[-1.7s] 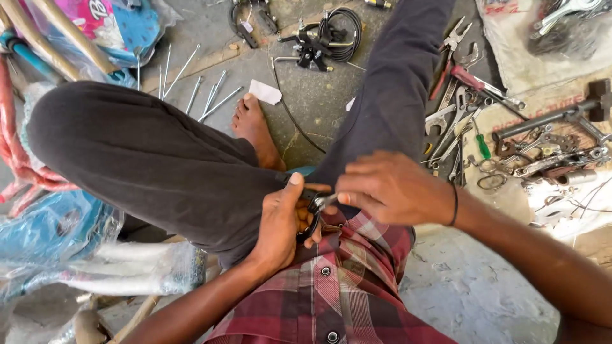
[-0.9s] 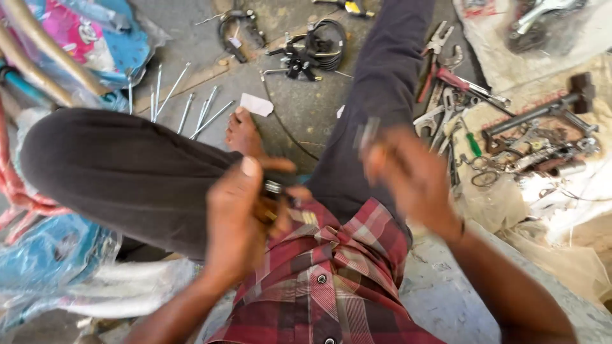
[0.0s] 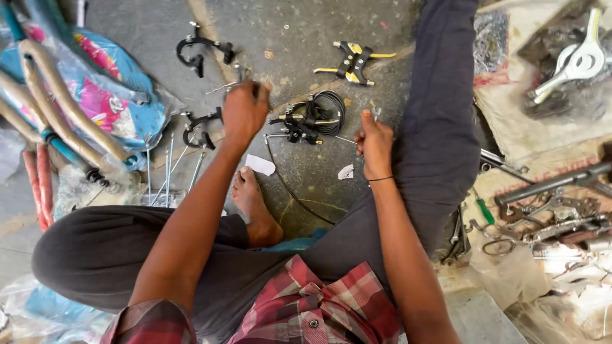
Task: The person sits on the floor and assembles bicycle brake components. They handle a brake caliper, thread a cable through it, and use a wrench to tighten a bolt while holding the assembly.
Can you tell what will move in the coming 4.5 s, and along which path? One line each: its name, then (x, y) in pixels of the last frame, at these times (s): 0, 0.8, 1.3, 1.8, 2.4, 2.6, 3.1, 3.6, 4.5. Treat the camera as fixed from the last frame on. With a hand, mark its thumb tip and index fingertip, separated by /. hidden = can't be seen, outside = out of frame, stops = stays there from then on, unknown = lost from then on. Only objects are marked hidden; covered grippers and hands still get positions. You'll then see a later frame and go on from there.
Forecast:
small open-end wrench: (374, 119) (360, 126) hidden hidden (314, 216) (312, 220) (322, 215) (308, 228) (282, 253)
black brake caliper: (241, 84) (245, 100) (288, 119) (275, 189) (263, 228) (272, 230) (292, 257) (282, 232) (277, 237)
left hand: (269, 90)/(258, 93) (231, 103)/(209, 81) (279, 129)/(272, 112) (261, 216)/(281, 176) (244, 270)/(262, 248) (250, 283)/(266, 242) (289, 291)/(268, 234) (270, 294)/(269, 221) (270, 283)/(274, 235)
right hand: (367, 111)/(362, 132) (348, 119)/(339, 127) (320, 127)/(305, 135) (312, 197)/(309, 195) (287, 223)/(289, 209) (288, 223)/(286, 215) (296, 231)/(297, 208) (305, 211)/(308, 214) (293, 264)/(293, 254)

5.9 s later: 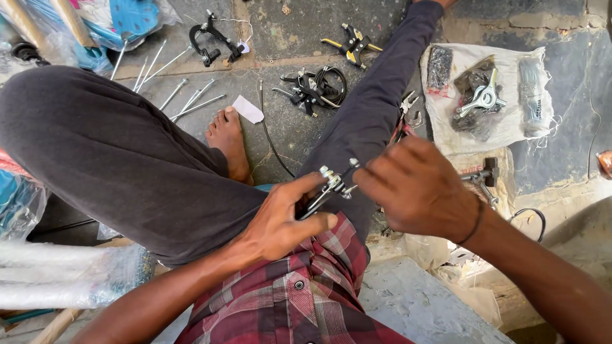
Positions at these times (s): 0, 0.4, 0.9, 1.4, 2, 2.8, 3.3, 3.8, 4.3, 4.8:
small open-end wrench: hidden (359, 181) (355, 194) (358, 183) (376, 147) (320, 176) (292, 215) (302, 201) (310, 190) (304, 211)
black brake caliper: (330, 187) (331, 185) (330, 186) (318, 180) (313, 190) (313, 185) (287, 230) (285, 228) (282, 229) (283, 235)
left hand: (334, 222)/(332, 189) (327, 221)/(338, 174) (331, 221)/(341, 178) (320, 215)/(329, 158) (279, 145)/(296, 131) (318, 186)/(320, 155) (306, 246)/(312, 213) (292, 230)/(296, 200) (281, 211)/(291, 217) (269, 187)/(296, 214)
right hand: (376, 186)/(361, 174) (371, 181)/(361, 175) (349, 202)/(359, 180) (358, 187)/(353, 181) (351, 164)/(343, 158) (324, 187)/(323, 189) (295, 219)/(306, 212) (303, 207)/(297, 193) (299, 203)/(296, 196) (300, 219)/(299, 209)

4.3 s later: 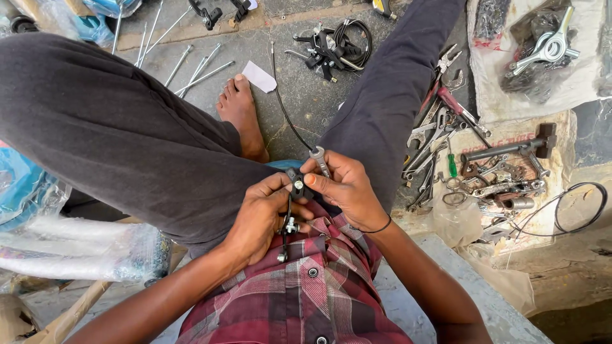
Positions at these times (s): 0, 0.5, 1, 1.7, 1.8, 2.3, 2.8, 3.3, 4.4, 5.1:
small open-end wrench: (322, 163) (315, 187) (317, 191) (317, 198) (318, 196) (321, 198) (334, 194) (321, 190) (336, 199) (311, 174)
black brake caliper: (292, 205) (293, 212) (299, 213) (296, 217) (297, 215) (299, 217) (300, 215) (299, 217) (311, 217) (277, 204)
left hand: (290, 186)/(301, 192) (277, 161)/(307, 189) (285, 172)/(310, 188) (290, 167)/(317, 190) (289, 168)/(317, 189) (289, 171)/(322, 188) (290, 175)/(321, 189) (293, 173)/(320, 190) (305, 177)/(330, 192) (266, 157)/(272, 160)
right hand: (310, 178)/(306, 170) (310, 196)/(309, 185) (306, 194)/(307, 183) (302, 202)/(315, 190) (304, 205)/(317, 191) (345, 199)/(331, 192) (344, 203)/(343, 198) (333, 188)/(345, 182) (332, 204)/(346, 203) (306, 201)/(305, 192)

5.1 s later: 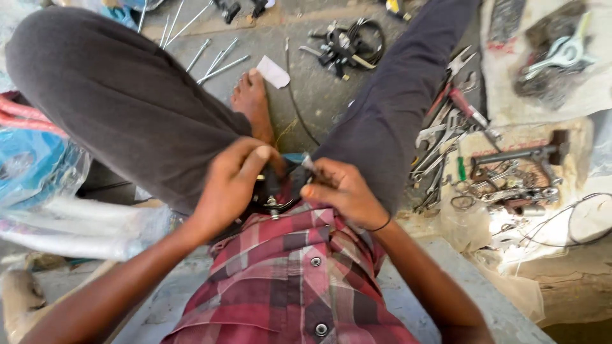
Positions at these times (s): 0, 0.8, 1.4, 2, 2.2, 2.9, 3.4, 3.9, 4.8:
small open-end wrench: (310, 166) (312, 205) (309, 198) (306, 189) (304, 187) (332, 170) (317, 184) (332, 177) (325, 198)
black brake caliper: (275, 193) (281, 193) (292, 201) (292, 194) (290, 196) (296, 189) (296, 197) (299, 199) (307, 206)
left hand: (265, 145)/(271, 150) (285, 171)/(304, 197) (313, 183)/(321, 213) (285, 151)/(315, 180) (280, 154)/(302, 181) (282, 154)/(313, 172) (286, 163)/(312, 173) (285, 164)/(314, 183) (301, 169)/(320, 200)
right hand: (304, 192)/(304, 184) (316, 208)/(312, 211) (340, 219)/(332, 202) (315, 192)/(315, 182) (304, 196)/(313, 184) (322, 190)/(328, 177) (310, 192)/(319, 181) (351, 180)/(341, 168) (347, 203)/(334, 187)

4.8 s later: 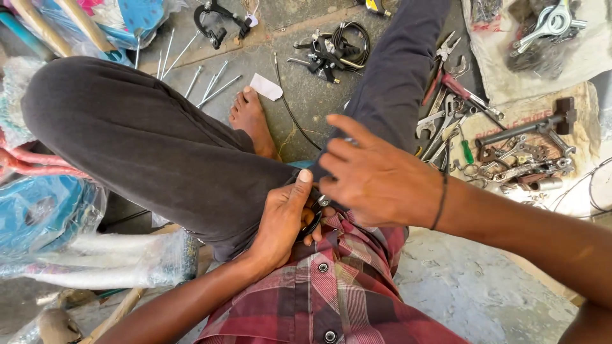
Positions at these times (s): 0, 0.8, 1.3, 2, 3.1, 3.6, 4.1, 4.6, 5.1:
small open-end wrench: (326, 199) (328, 212) (332, 209) (429, 15) (360, 54) (378, 46) (434, 69) (420, 104) (384, 125)
black brake caliper: (312, 208) (313, 222) (315, 220) (298, 21) (261, 32) stops
black brake caliper: hidden hidden hidden hidden (323, 36) (347, 33) (336, 54) (328, 116) (315, 124)
left hand: (300, 173)/(324, 201) (308, 187)/(325, 213) (311, 185)/(332, 207) (330, 40)/(308, 39) (306, 50)/(296, 46) (346, 41)/(340, 24) (337, 55)/(347, 46) (329, 148)/(350, 106) (303, 142)/(339, 116)
right hand: (349, 202)/(334, 187) (351, 215)/(339, 203) (347, 206)/(360, 199) (414, 42)/(415, 40) (346, 50)/(342, 57) (370, 47)/(365, 52) (419, 63)/(392, 70) (394, 107)/(385, 97) (360, 127)/(368, 111)

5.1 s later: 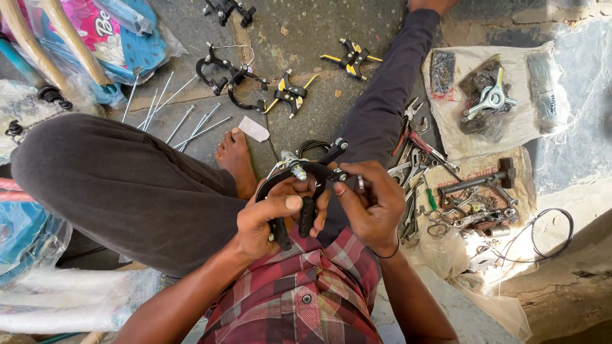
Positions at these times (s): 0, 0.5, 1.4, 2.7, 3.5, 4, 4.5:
small open-end wrench: (361, 184) (357, 178) (352, 188) (349, 193) (360, 179) (362, 187) (340, 176)
black brake caliper: (301, 182) (301, 208) (300, 228) (296, 222) (314, 190) (301, 191) (322, 189)
left hand: (291, 200)/(323, 176) (293, 241)/(331, 198) (301, 263)/(330, 210) (299, 255)/(325, 201) (315, 222)/(329, 176) (311, 223)/(313, 161) (322, 197)/(338, 181)
right hand: (341, 185)/(348, 171) (357, 186)/(351, 191) (345, 196)/(334, 200) (344, 194)/(339, 207) (386, 185)/(373, 172) (358, 187)/(340, 184) (329, 189)/(329, 178)

